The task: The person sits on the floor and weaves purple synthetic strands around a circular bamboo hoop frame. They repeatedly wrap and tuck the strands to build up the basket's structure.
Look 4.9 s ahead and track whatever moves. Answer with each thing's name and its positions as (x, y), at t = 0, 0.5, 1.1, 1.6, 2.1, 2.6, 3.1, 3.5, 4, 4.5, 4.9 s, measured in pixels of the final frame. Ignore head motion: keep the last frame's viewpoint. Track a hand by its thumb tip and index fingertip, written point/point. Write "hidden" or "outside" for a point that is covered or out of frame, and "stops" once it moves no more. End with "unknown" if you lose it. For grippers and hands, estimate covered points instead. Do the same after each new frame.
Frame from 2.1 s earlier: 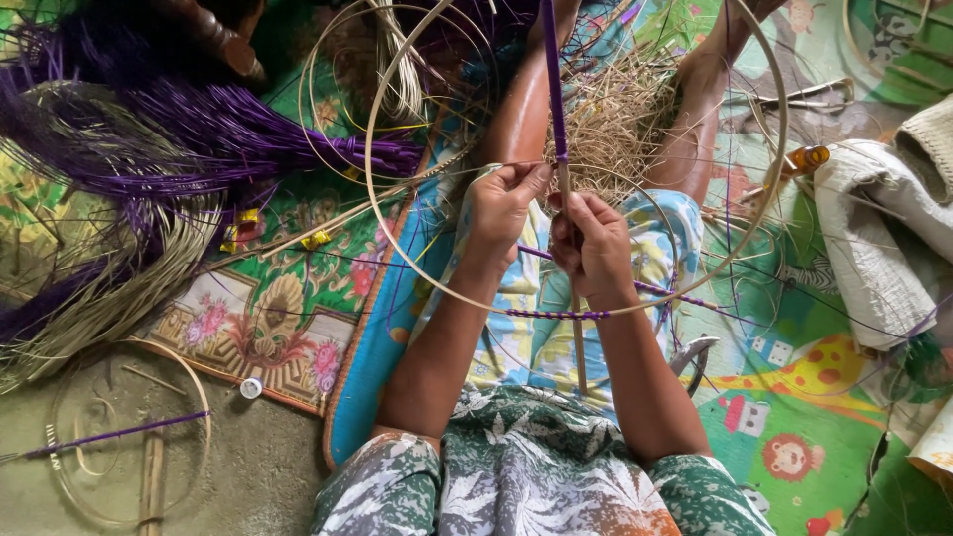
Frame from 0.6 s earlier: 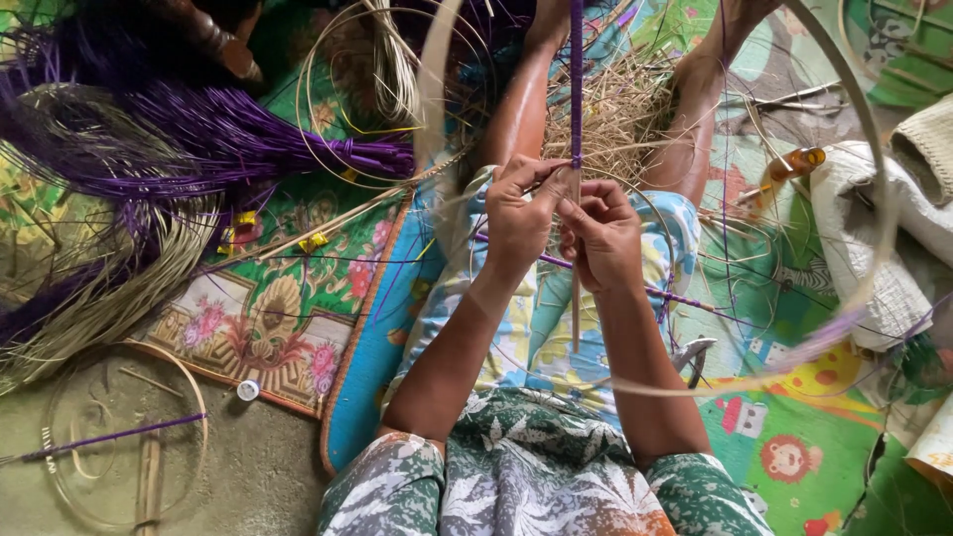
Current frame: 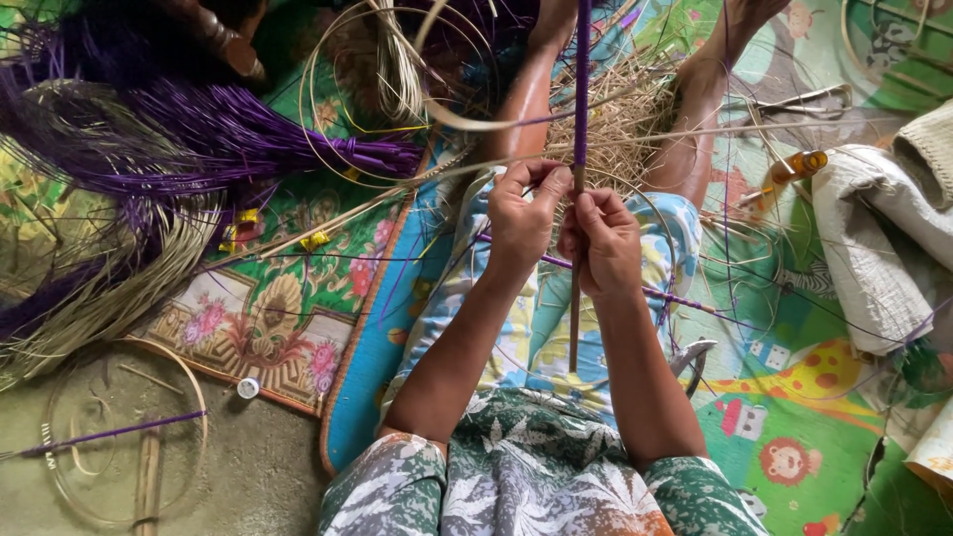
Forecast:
purple weaving strands: (514, 176) (439, 227) (436, 240) (436, 237) (439, 225) stops
left hand: (572, 171)/(565, 169) (570, 173)/(565, 173) (572, 176)/(565, 176) (566, 175)/(564, 175) (572, 180)/(562, 180) (566, 175)/(562, 176) (575, 184)/(562, 187) (561, 179)/(557, 180) (577, 187)/(563, 192) stops
right hand: (583, 197)/(575, 199) (572, 203)/(571, 205) (583, 201)/(581, 200) (584, 201)/(572, 208) (577, 205)/(579, 202) (580, 205)/(568, 215) (573, 210)/(577, 204) (579, 206)/(566, 208) (575, 206)/(578, 199) (582, 205)/(567, 218) (576, 209)/(575, 209)

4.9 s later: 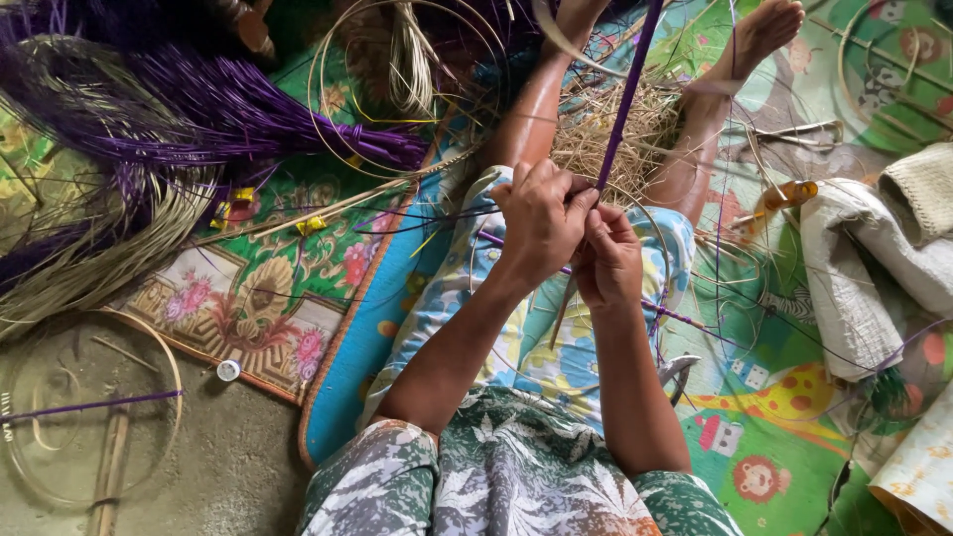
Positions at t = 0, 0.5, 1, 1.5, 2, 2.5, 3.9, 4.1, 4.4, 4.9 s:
bamboo hoop frame with purple-wrapped stick: (621, 119) (606, 121) (612, 123) (611, 124) (614, 129) (609, 128) (758, 113) (800, 115) (886, 139) (785, 160)
purple weaving strands: (459, 214) (461, 216) (463, 215) (461, 220) (459, 216) (454, 221) (571, 188) (578, 184) (591, 183) (657, 165)
left hand: (598, 192)/(585, 191) (588, 190)/(576, 188) (597, 195)/(580, 196) (590, 192)/(580, 189) (588, 198)/(580, 194) (585, 195)/(575, 192) (504, 197)/(497, 197) (479, 189)/(472, 191) (434, 173)/(430, 176) (432, 157)/(427, 156)
right hand: (594, 214)/(592, 214) (599, 212)/(587, 219) (589, 213)/(595, 210) (595, 212)/(587, 219) (585, 217)/(588, 214) (594, 216)/(586, 220) (700, 187)/(696, 190) (739, 186)/(742, 177) (813, 216)/(828, 198) unknown

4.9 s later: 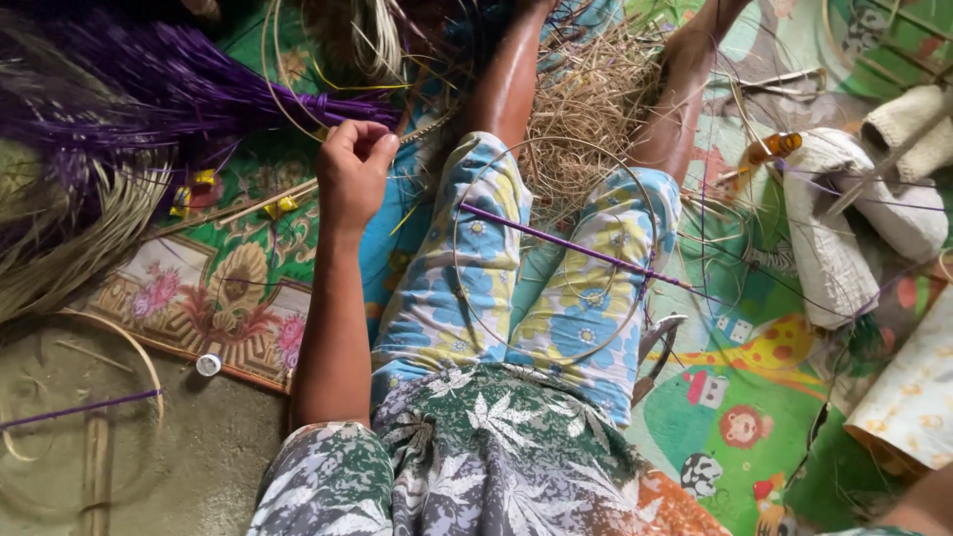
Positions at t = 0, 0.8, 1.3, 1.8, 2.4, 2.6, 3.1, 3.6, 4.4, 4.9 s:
bamboo hoop frame with purple-wrapped stick: (767, 123) (609, 165) (587, 204) (582, 222) (575, 230) (577, 231) (577, 232) (640, 119) (659, 90) (627, 83)
purple weaving strands: (634, 136) (794, 85) (726, 139) (716, 167) (685, 189) (684, 192) (687, 191) (757, 142) (677, 139) (684, 137)
left hand: (391, 137)/(385, 135) (480, 204)/(490, 173) (472, 214)/(468, 195) (471, 211)/(472, 199) (474, 214)/(478, 197) (475, 213)/(476, 197) (476, 214)/(477, 199) (525, 103)/(513, 66) (614, 163)/(625, 133) (612, 160)/(620, 142)

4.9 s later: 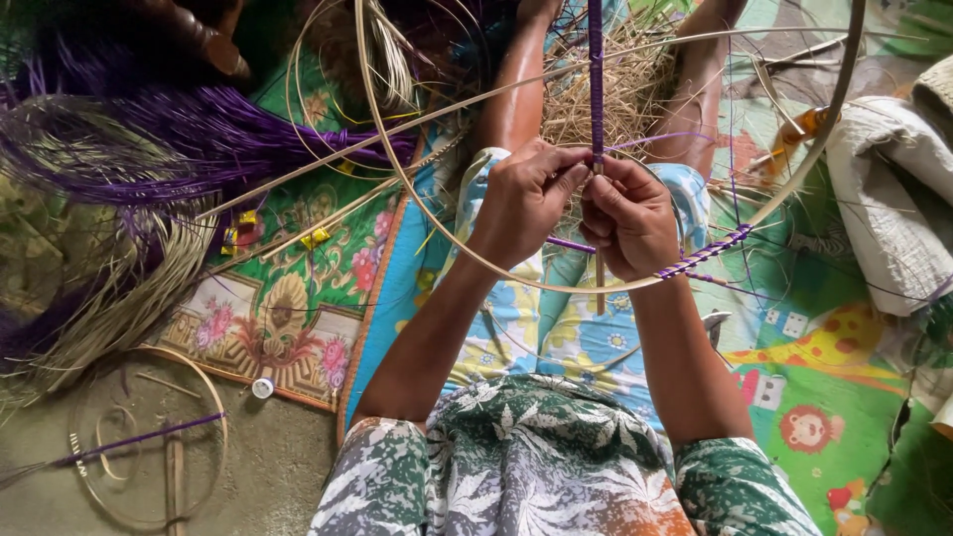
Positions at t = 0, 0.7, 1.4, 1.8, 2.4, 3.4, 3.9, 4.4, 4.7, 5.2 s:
bamboo hoop frame with purple-wrapped stick: (596, 92) (548, 94) (529, 99) (529, 99) (538, 101) (554, 103) (524, 121) (526, 120) (511, 124) (508, 125)
purple weaving strands: (655, 138) (643, 138) (639, 132) (643, 129) (644, 125) (530, 191) (508, 230) (508, 222) (488, 199) (488, 200)
left hand: (588, 168)/(593, 151) (549, 161)/(558, 161) (532, 168)/(543, 160) (541, 168)/(546, 156) (554, 168)/(549, 165) (513, 231)/(515, 171) (499, 133)/(505, 132) (510, 124)/(503, 129) (509, 130)/(502, 160) (510, 138)/(509, 146)
right hand: (597, 183)/(593, 161) (565, 178)/(572, 166) (551, 182)/(562, 169) (550, 185)/(561, 170) (553, 193)/(561, 171) (576, 179)/(572, 166) (561, 206)/(557, 193) (559, 201)/(552, 187) stops

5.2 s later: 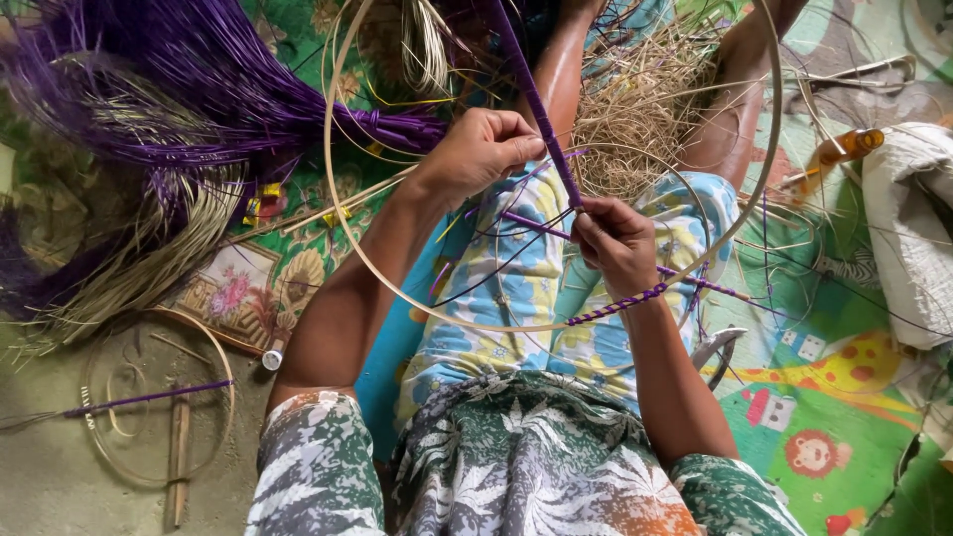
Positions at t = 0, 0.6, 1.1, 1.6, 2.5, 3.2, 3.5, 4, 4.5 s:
bamboo hoop frame with purple-wrapped stick: (543, 127) (557, 119) (624, 102) (625, 102) (632, 103) (634, 105) (614, 113) (617, 114) (603, 112)
purple weaving strands: (518, 201) (523, 201) (582, 177) (581, 174) (526, 177) (530, 170) (500, 179) (496, 169) (475, 180)
left hand: (547, 141)/(545, 149) (557, 131)/(547, 144) (589, 165)/(590, 154) (589, 179)/(584, 176) (401, 127)/(387, 97) (547, 204)/(539, 190) (594, 183)/(581, 178) (606, 181)/(589, 174) (574, 182)/(566, 182)
right hand: (584, 215)/(579, 200) (584, 211)/(579, 199) (619, 175)/(615, 163) (620, 174)/(620, 160) (623, 177)/(622, 168) (626, 175)/(625, 163) (612, 186)/(609, 174) (618, 179)/(605, 179) (611, 182)/(600, 189)

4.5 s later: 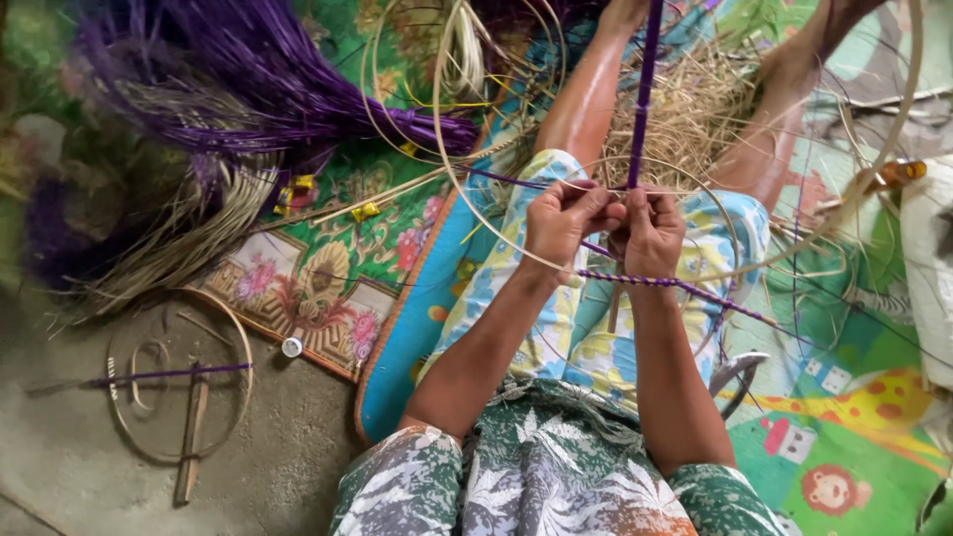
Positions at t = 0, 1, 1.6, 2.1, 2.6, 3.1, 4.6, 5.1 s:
bamboo hoop frame with purple-wrapped stick: (639, 119) (641, 125) (631, 126) (620, 130) (619, 133) (609, 127) (579, 140) (577, 142)
purple weaving strands: (506, 179) (519, 178) (517, 175) (517, 176) (518, 178) (509, 183) (497, 186) (486, 179)
left hand: (605, 186)/(596, 186) (616, 193)/(606, 190) (618, 192)/(608, 191) (609, 194)/(601, 193) (606, 196)/(597, 194) (631, 182)/(627, 153) (572, 206)/(577, 218) (544, 211)/(566, 213)
right hand: (641, 189)/(629, 196) (637, 192)/(624, 198) (633, 193)/(619, 199) (626, 198)/(613, 197) (628, 196)/(615, 205) (619, 194)/(606, 207) (604, 203)/(595, 222) (600, 206)/(592, 225)

